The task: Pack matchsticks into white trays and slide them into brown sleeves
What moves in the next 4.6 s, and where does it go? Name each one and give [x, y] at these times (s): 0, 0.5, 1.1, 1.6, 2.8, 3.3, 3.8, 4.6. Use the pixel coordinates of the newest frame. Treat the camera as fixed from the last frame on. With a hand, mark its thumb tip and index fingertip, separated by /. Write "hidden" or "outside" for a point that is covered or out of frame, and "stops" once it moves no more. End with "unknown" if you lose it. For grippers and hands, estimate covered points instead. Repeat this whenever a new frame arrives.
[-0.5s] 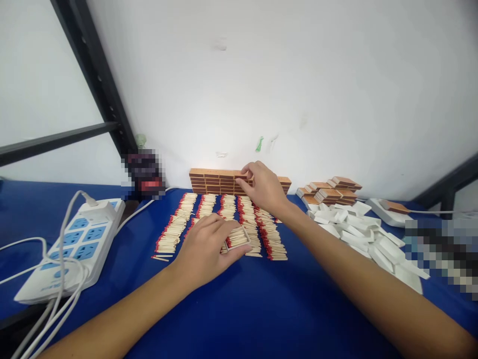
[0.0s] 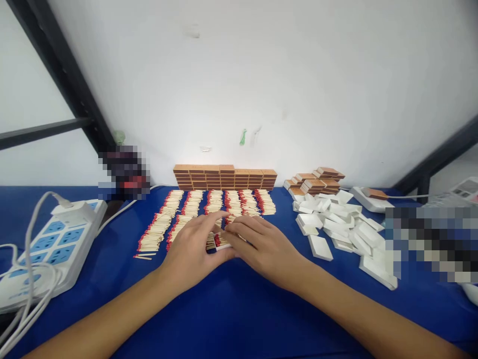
white matchbox tray: [223, 234] [277, 216] [270, 211] [275, 209] [287, 200] hidden hidden hidden
bunch of red-tipped matchsticks: [222, 235] hidden hidden hidden [270, 213] stops
left hand: [234, 245]/[228, 214] [228, 236]/[225, 211] [225, 236]/[227, 212] [226, 237]/[228, 214] stops
right hand: [233, 244]/[220, 240] [274, 217]/[276, 219] [274, 213]/[273, 207] [273, 216]/[274, 205] [287, 204]/[287, 201] [324, 179]/[327, 182] [300, 185]/[316, 183] [302, 183]/[318, 185]

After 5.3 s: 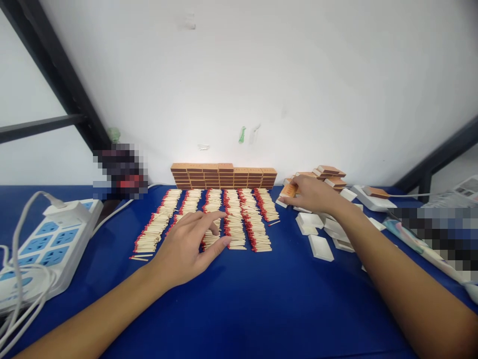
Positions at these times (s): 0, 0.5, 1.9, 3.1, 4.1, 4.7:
brown matchbox sleeve: [289, 189] [238, 222] [248, 201] [241, 167] stops
white matchbox tray: hidden hidden [218, 222] [216, 232] [243, 224] [281, 222]
bunch of red-tipped matchsticks: hidden hidden [217, 221] [215, 230] [240, 219] hidden
left hand: [225, 239]/[226, 217] [238, 247]/[233, 219] [228, 231]/[216, 214] [231, 239]/[223, 221] [237, 246]/[225, 215] [222, 229]/[217, 212]
right hand: [281, 198]/[294, 193] [220, 237]/[246, 227] [251, 193]/[257, 206] [243, 164]/[250, 169] [255, 227]/[241, 223] [279, 226]/[278, 225]

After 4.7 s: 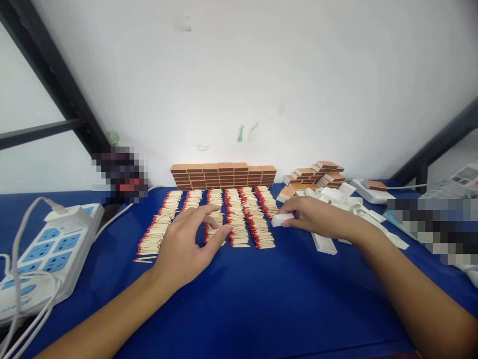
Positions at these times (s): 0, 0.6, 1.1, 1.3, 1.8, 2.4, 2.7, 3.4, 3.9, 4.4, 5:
white matchbox tray: [282, 218] [276, 216] [279, 212] [287, 202] [302, 195] hidden hidden hidden hidden hidden hidden
brown matchbox sleeve: hidden hidden hidden hidden [297, 187] [261, 200] [238, 223] [236, 221] [243, 216] [298, 170] [255, 164]
left hand: [225, 228]/[219, 210] [225, 227]/[221, 212] [225, 229]/[223, 216] [227, 231]/[224, 217] [230, 235]/[228, 222] [234, 238]/[231, 213] [236, 238]/[237, 216] [230, 233]/[229, 216] [233, 233]/[228, 215] [235, 236]/[227, 217] [234, 239]/[225, 219]
right hand: [281, 223]/[280, 222] [279, 222]/[271, 211] [278, 220]/[274, 212] [285, 209]/[282, 201] [292, 195]/[290, 185] [258, 209]/[265, 191] [232, 239]/[244, 217] [242, 225]/[249, 218] [247, 217]/[249, 227] [296, 169]/[304, 177] [256, 162]/[261, 172]

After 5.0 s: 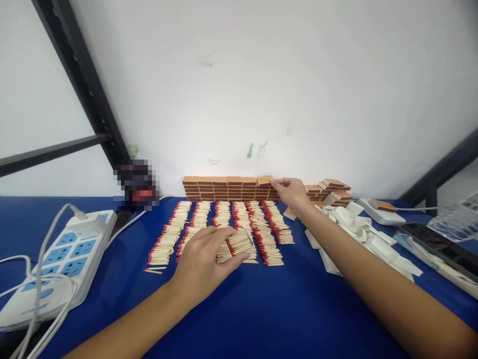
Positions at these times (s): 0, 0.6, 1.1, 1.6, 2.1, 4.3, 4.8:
white matchbox tray: [238, 242] [240, 244] [242, 252] [295, 245] [293, 244] hidden hidden
bunch of red-tipped matchsticks: [238, 241] [240, 243] [241, 251] [292, 242] hidden [292, 250] [292, 250]
left hand: [246, 253]/[237, 233] [247, 254]/[239, 234] [252, 261]/[244, 241] [262, 273]/[252, 240] [255, 262]/[250, 239] unknown
right hand: [265, 177]/[270, 186] [263, 183]/[270, 183] [262, 264]/[242, 252] [305, 254]/[288, 243] [299, 243]/[289, 235] [331, 209]/[335, 205] [292, 213]/[292, 209]

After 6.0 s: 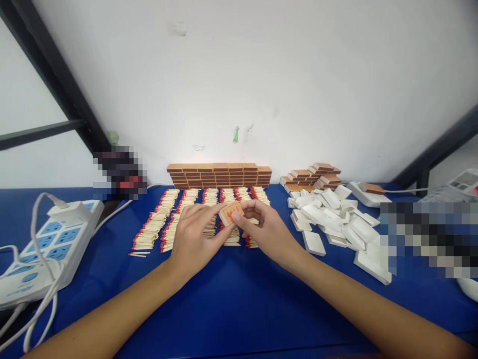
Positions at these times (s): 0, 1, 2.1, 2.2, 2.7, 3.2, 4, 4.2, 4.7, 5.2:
brown matchbox sleeve: [232, 212] [271, 165] [262, 165] stops
white matchbox tray: [225, 216] [226, 216] [231, 224] [232, 232] [280, 242] [278, 241] [276, 237] [280, 237] [287, 277] [342, 231]
bunch of red-tipped matchsticks: hidden [226, 214] [231, 223] [231, 231] [277, 238] [277, 241] [276, 245] stops
left hand: [231, 221]/[230, 206] [232, 224]/[222, 209] [236, 233]/[225, 219] [240, 238]/[231, 224] [246, 244]/[238, 225] [241, 237]/[234, 222] [239, 238]/[234, 223] [240, 241]/[237, 224] [238, 245]/[242, 228] [239, 246]/[243, 232]
right hand: [230, 216]/[236, 213] [274, 165]/[277, 175] [254, 224]/[241, 212] [250, 241]/[235, 228] [287, 246]/[276, 239] [281, 244]/[272, 235] [280, 243]/[272, 230] [284, 243]/[275, 229] [294, 286]/[284, 268] [336, 238]/[342, 224]

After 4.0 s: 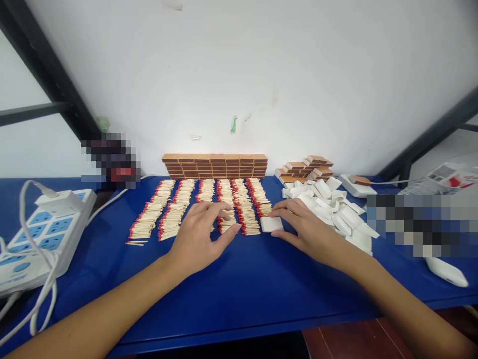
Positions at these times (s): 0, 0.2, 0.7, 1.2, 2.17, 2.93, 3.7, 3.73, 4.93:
white matchbox tray: [271, 224] [276, 224] [281, 260] [333, 218] hidden hidden hidden hidden hidden
brown matchbox sleeve: hidden hidden hidden hidden hidden [299, 169] [233, 245] [234, 245] [225, 202]
stack of brown matchboxes: hidden hidden hidden hidden hidden [294, 178] [231, 257] [231, 257] [233, 250]
left hand: [237, 225]/[232, 211] [237, 228]/[235, 212] [236, 232]/[240, 216] [236, 233]/[241, 220] [234, 233]/[240, 219] [235, 232]/[237, 215] [228, 217]/[219, 216] [228, 218]/[219, 216] [225, 211]/[222, 197]
right hand: [275, 230]/[268, 218] [279, 230]/[270, 217] [287, 268]/[279, 253] [327, 224]/[333, 211] [308, 176]/[323, 172] [285, 182]/[295, 170] [241, 268]/[218, 246] [242, 265]/[220, 248] [232, 209]/[231, 197]

